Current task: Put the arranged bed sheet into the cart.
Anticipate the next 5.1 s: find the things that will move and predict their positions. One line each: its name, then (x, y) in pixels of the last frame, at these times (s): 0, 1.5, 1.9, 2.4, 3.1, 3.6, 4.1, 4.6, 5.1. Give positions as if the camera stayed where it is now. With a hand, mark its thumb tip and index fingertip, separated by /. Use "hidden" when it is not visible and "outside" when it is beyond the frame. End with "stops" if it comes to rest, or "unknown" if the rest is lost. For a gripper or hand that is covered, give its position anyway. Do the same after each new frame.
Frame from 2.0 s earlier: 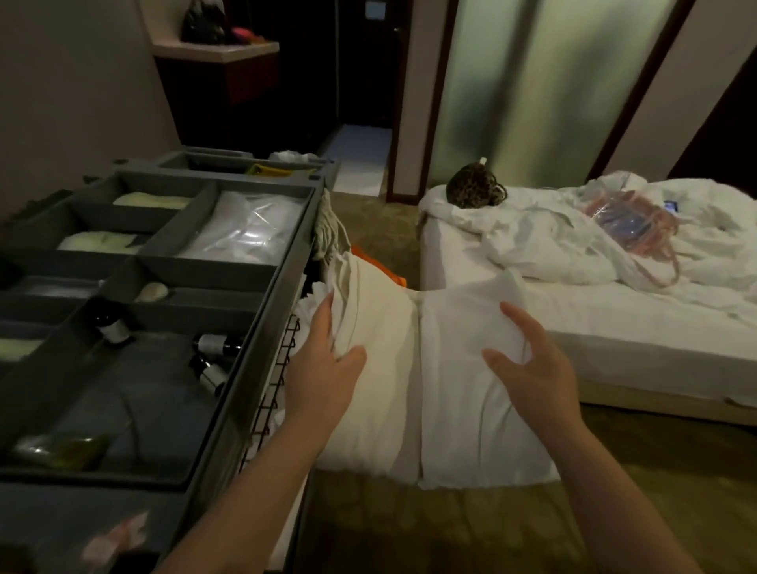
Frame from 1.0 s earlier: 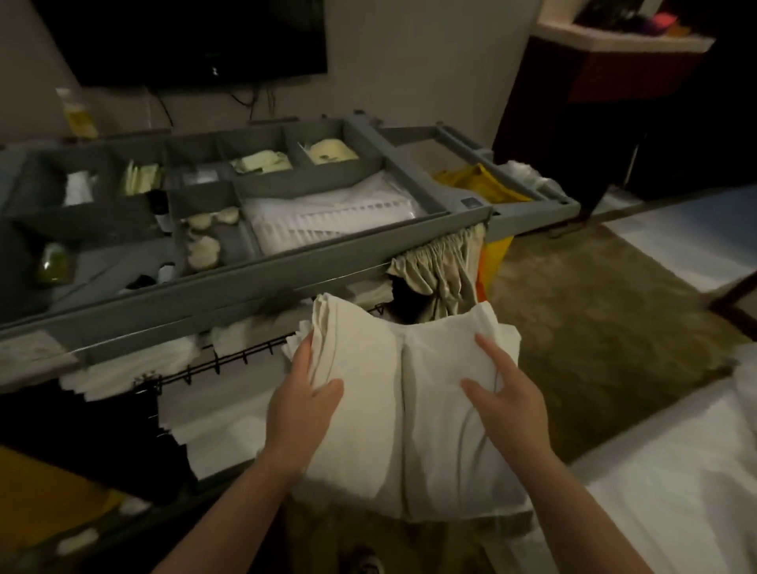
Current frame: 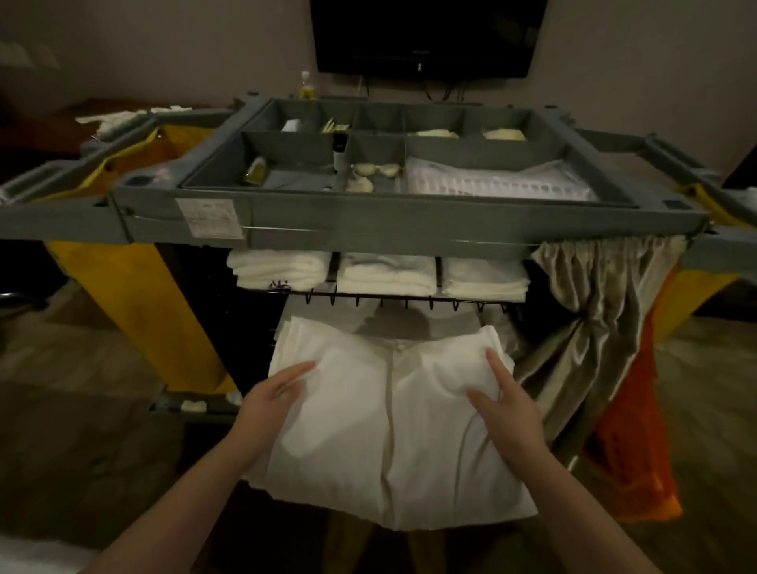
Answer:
folded white bed sheet: (390, 424) (389, 352) (381, 365) (405, 378) (408, 378) (410, 391) (402, 348) (393, 329) (386, 312)
left hand: (303, 380)/(315, 359) (321, 348)/(296, 339) (368, 375)/(386, 379) (315, 368)/(337, 360) (329, 354)/(346, 362) (359, 403)/(360, 360) (331, 340)/(322, 316) (328, 324)/(315, 312) (321, 317)/(323, 304)
right hand: (470, 380)/(492, 341) (439, 343)/(454, 344) (436, 352)/(435, 349) (466, 378)/(471, 369) (468, 370)/(470, 363) (471, 372)/(482, 344) (458, 335)/(471, 325) (438, 328)/(456, 315) (442, 312)/(457, 296)

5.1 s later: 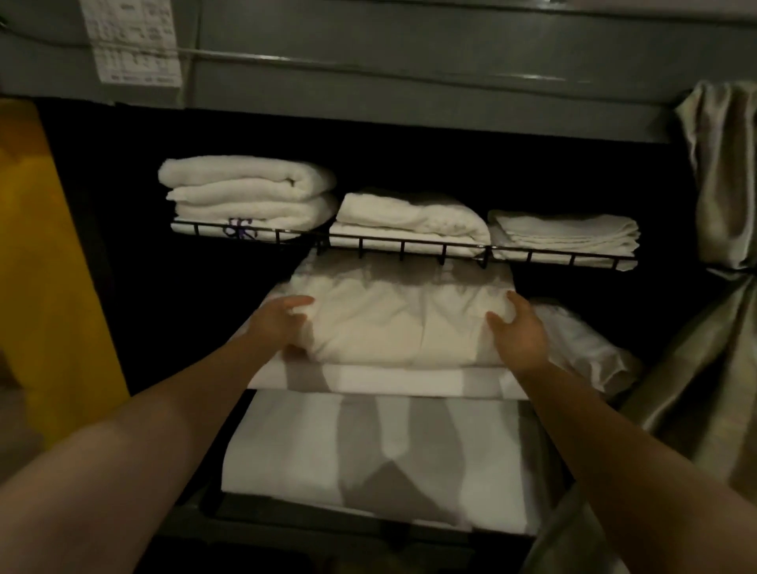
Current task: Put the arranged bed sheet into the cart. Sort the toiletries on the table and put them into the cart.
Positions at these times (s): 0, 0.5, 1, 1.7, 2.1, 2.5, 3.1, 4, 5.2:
folded white bed sheet: (402, 314) (405, 312) (389, 314) (367, 306) (367, 306) hidden hidden hidden hidden
bunch of yellow and white toiletry packets: hidden hidden hidden hidden hidden hidden hidden outside (119, 109)
left hand: (302, 317)/(308, 301) (311, 334)/(311, 313) (279, 343)/(273, 324) outside outside unknown
right hand: (488, 313)/(508, 294) (475, 332)/(474, 318) (484, 351)/(471, 322) (424, 357)/(393, 379) (283, 335)/(286, 364) outside outside outside (153, 149)/(185, 158)

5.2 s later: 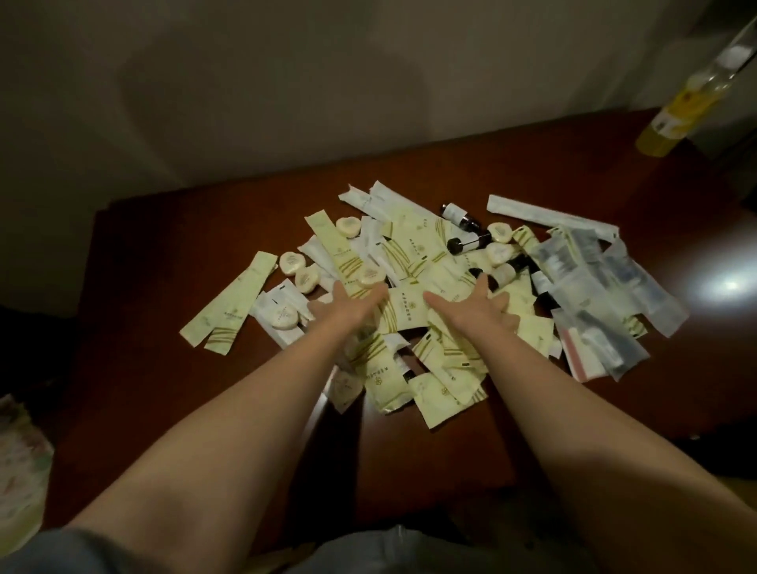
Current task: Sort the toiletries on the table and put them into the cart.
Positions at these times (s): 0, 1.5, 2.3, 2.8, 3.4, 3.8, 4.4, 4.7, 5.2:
bunch of yellow and white toiletry packets: (408, 302) (412, 302) (433, 291) (441, 260) (449, 200) (453, 241) (417, 257) (411, 277) (478, 374)
small bunch of yellow sachets: hidden hidden hidden hidden hidden hidden (505, 283) (535, 310) (577, 330)
small dark toiletry bottle: hidden hidden hidden hidden hidden hidden (510, 250) (545, 283) (598, 286)
small dark bottle with white label: hidden hidden hidden hidden hidden hidden (399, 326) (391, 340) (429, 405)
left hand: (388, 283)/(332, 278) (422, 304)/(416, 295) (441, 300)/(442, 298) (445, 278)/(444, 267) (444, 231)/(447, 220) (439, 253)/(438, 230) (398, 252)/(391, 238) (391, 271)/(383, 257) (433, 322)/(423, 298)
right hand: (424, 290)/(486, 272) (433, 301)/(436, 279) (453, 286)/(462, 263) (473, 263)/(494, 240) (486, 215)/(447, 215) (487, 245)/(451, 241) (519, 255)/(501, 260) (552, 284)/(534, 286) (616, 294)/(581, 292)

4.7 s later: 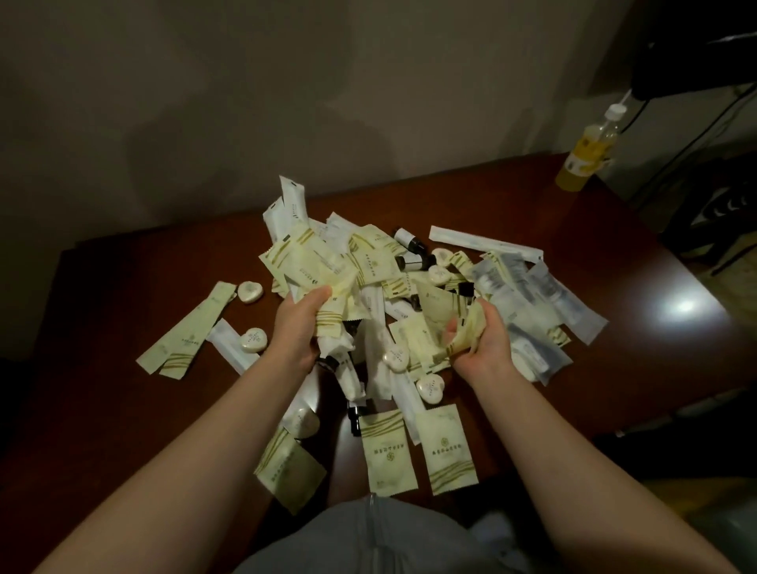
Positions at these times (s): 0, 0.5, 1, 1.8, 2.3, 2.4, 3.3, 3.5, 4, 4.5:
bunch of yellow and white toiletry packets: (319, 282) (350, 308) (373, 469) hidden hidden hidden hidden hidden hidden outside
small bunch of yellow sachets: (459, 320) (474, 324) outside hidden hidden hidden hidden hidden outside outside
small dark toiletry bottle: (465, 295) (483, 283) (563, 516) hidden hidden hidden hidden hidden outside hidden
small dark bottle with white label: (332, 353) (361, 406) outside hidden hidden hidden outside outside outside outside
left hand: (329, 289)/(324, 278) (359, 329)/(353, 309) (393, 502)/(395, 455) unknown
right hand: (471, 296)/(456, 298) (498, 294)/(478, 296) outside unknown

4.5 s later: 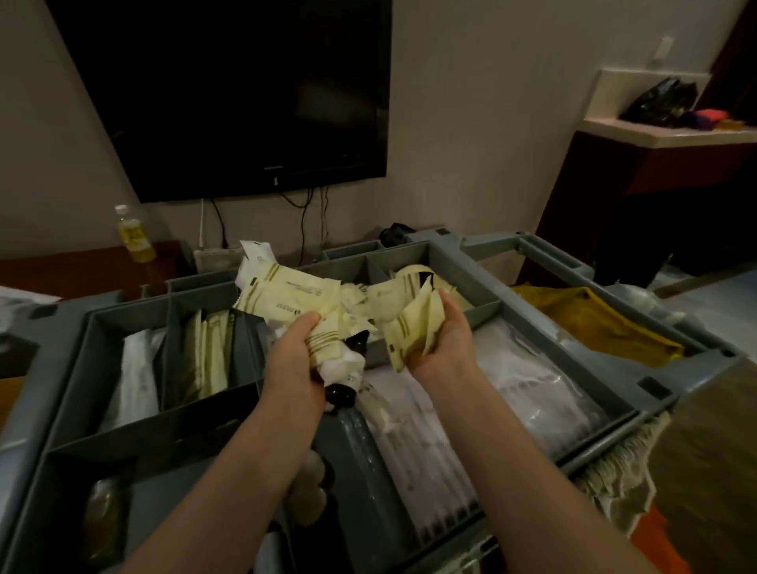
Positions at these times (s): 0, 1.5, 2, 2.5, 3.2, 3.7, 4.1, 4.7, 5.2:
bunch of yellow and white toiletry packets: (305, 310) (255, 314) (25, 399) (25, 407) (189, 333) (206, 326) (176, 314) (150, 320) (60, 329)
small bunch of yellow sachets: (408, 317) (341, 320) (252, 453) (287, 385) (344, 317) stops
small dark bottle with white label: (342, 381) (305, 379) (119, 460) (121, 469) (245, 396) (260, 384) (237, 377) (202, 371) (135, 382)
left hand: (321, 312)/(333, 315) (272, 318)/(270, 315) (54, 395)/(59, 390) (55, 404)/(57, 399) (206, 333)/(199, 334) (226, 325)/(223, 323) (193, 312)/(191, 311) (167, 315)/(171, 313) (80, 328)/(91, 322)
right hand: (429, 286)/(404, 286) (313, 282)/(312, 284) (188, 450)/(205, 417) (263, 336)/(264, 326) (339, 304)/(332, 293) (318, 300)/(307, 294) (235, 362)/(229, 347) (195, 361)/(207, 342) (103, 377)/(116, 379)

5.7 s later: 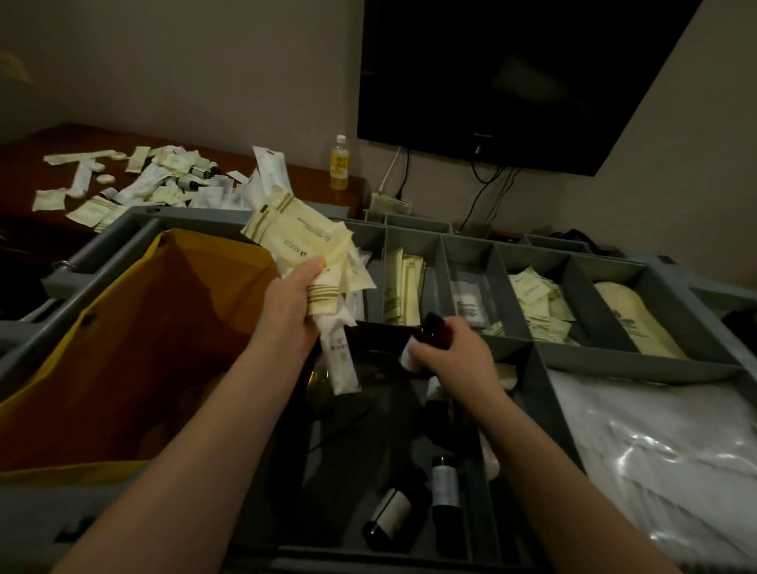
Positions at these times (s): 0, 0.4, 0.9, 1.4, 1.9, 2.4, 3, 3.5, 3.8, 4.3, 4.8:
bunch of yellow and white toiletry packets: (310, 249) (323, 264) (331, 262) (301, 264) (278, 261) (328, 265) (378, 292) (424, 299) (446, 297) (514, 288) (534, 316)
small dark bottle with white label: (421, 343) (418, 377) (419, 382) (420, 387) (420, 392) (420, 392) (420, 392) (420, 392) (420, 392) hidden hidden
long white toiletry packet: (338, 355) (338, 377) (342, 361) (360, 285) (350, 282) hidden hidden (365, 283) stops
small heart-shaped soap: hidden hidden hidden hidden hidden hidden (499, 401) (486, 406) (478, 409) stops
left hand: (328, 262)/(325, 257) (336, 278)/(337, 267) (339, 276)/(352, 268) (311, 269)/(316, 258) (289, 259)/(291, 249) (337, 273)/(347, 263) (391, 303)/(398, 288) (438, 337)/(433, 302) (440, 298)/(438, 280) (512, 292)/(499, 272) (519, 282)/(534, 298)
right hand: (406, 344)/(423, 327) (412, 351)/(419, 320) (336, 346)/(336, 321) (350, 294)/(352, 268) (360, 285)/(360, 279) (340, 313)/(347, 288) (511, 384)/(506, 348) (422, 314)/(434, 307) (473, 292)/(473, 291) (535, 282)/(534, 271) (543, 311)/(535, 300)

